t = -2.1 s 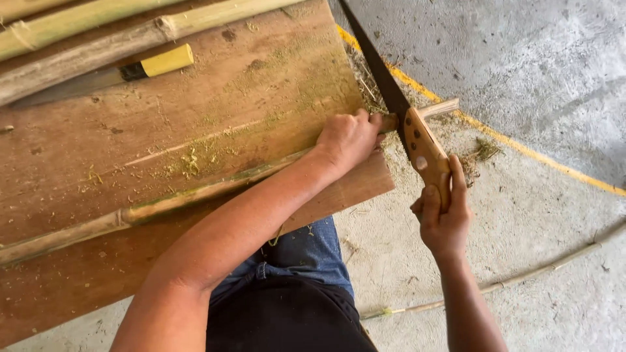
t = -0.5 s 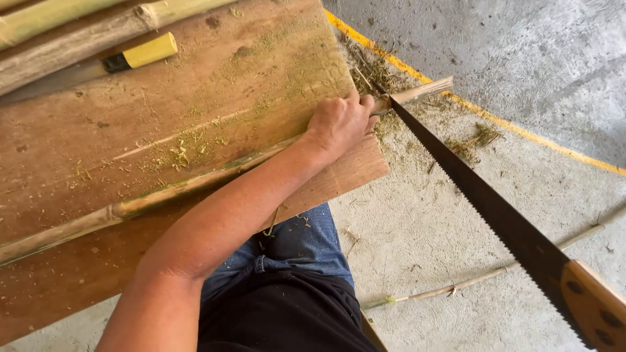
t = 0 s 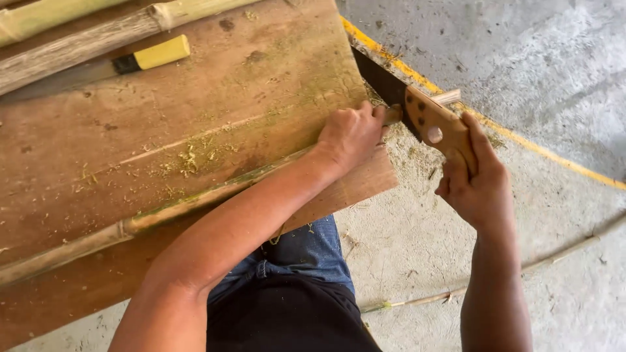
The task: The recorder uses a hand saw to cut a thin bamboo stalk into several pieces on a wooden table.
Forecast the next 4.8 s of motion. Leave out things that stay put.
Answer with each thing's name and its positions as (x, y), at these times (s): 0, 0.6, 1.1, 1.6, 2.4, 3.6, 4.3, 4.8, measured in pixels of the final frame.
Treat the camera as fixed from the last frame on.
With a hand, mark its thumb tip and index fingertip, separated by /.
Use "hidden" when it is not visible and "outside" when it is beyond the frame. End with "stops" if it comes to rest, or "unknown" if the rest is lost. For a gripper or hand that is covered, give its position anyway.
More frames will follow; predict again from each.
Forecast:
hand saw with wooden handle: (416, 110) (438, 134) (429, 143) (457, 172) (449, 204) (439, 155) (449, 200) (451, 199)
thin green and tan bamboo stalk: (201, 199) (189, 201) (187, 205) (198, 205) (198, 167) (195, 181) stops
left hand: (384, 130)/(369, 116) (383, 123)/(363, 112) (383, 124)/(364, 108) (350, 149)/(347, 132) (347, 125)/(323, 118) (353, 132)/(330, 121) (346, 131)/(333, 114) (348, 135)/(334, 116)
right hand: (453, 155)/(465, 117) (491, 203)/(513, 163) (481, 233)/(504, 195) (502, 259)/(530, 225) (489, 313)/(522, 288) (479, 243)/(513, 208) (498, 302)/(529, 271) (505, 306)/(535, 272)

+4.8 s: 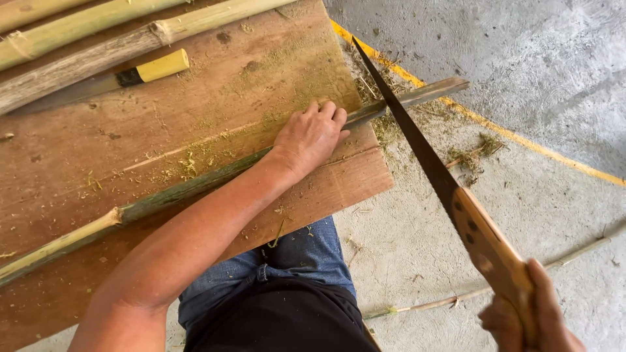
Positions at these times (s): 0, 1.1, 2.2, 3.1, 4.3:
hand saw with wooden handle: (450, 196) (418, 135) (443, 177) (457, 160) (425, 179)
thin green and tan bamboo stalk: (201, 183) (201, 181) (205, 186) (191, 202) (175, 236)
left hand: (347, 135)/(334, 118) (348, 126)/(332, 114) (349, 131)/(333, 118) (345, 131)/(333, 119) (326, 168)/(337, 140)
right hand: (507, 299)/(535, 265) (461, 240)/(490, 205) (473, 261)/(510, 217) (480, 244)/(511, 218) (497, 240)/(501, 208)

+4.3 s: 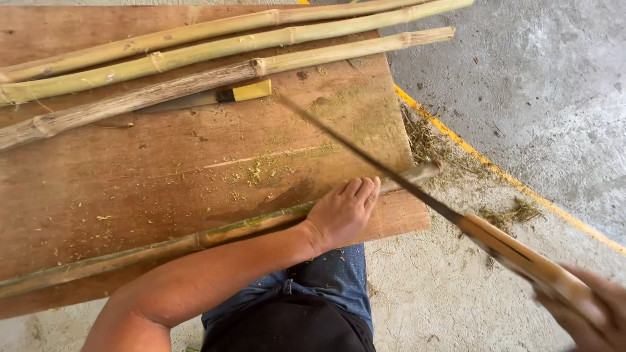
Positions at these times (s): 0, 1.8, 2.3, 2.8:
hand saw with wooden handle: (455, 217) (281, 149) stops
thin green and tan bamboo stalk: (220, 236) (222, 232) (233, 141) (192, 132)
right hand: (519, 289)/(524, 257) (393, 195)/(399, 173) (434, 97)/(439, 88) (441, 59)/(467, 48)

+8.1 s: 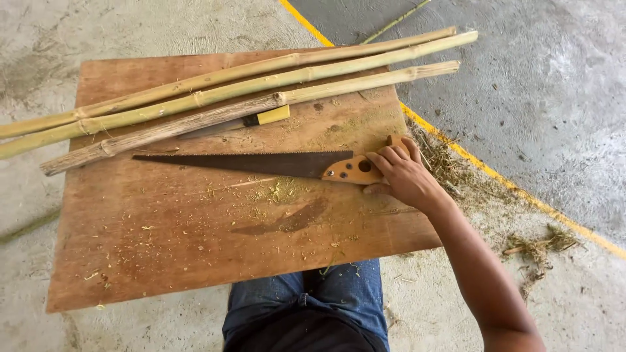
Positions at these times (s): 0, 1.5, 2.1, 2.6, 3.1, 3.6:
hand saw with wooden handle: (289, 164) (545, 303) (502, 274) (497, 260) (492, 245) (470, 211)
left hand: (59, 80)/(65, 84) (415, 152)/(401, 143) (421, 148)/(416, 136) (423, 146)/(410, 139) stops
right hand: (366, 193)/(368, 154) outside outside unknown

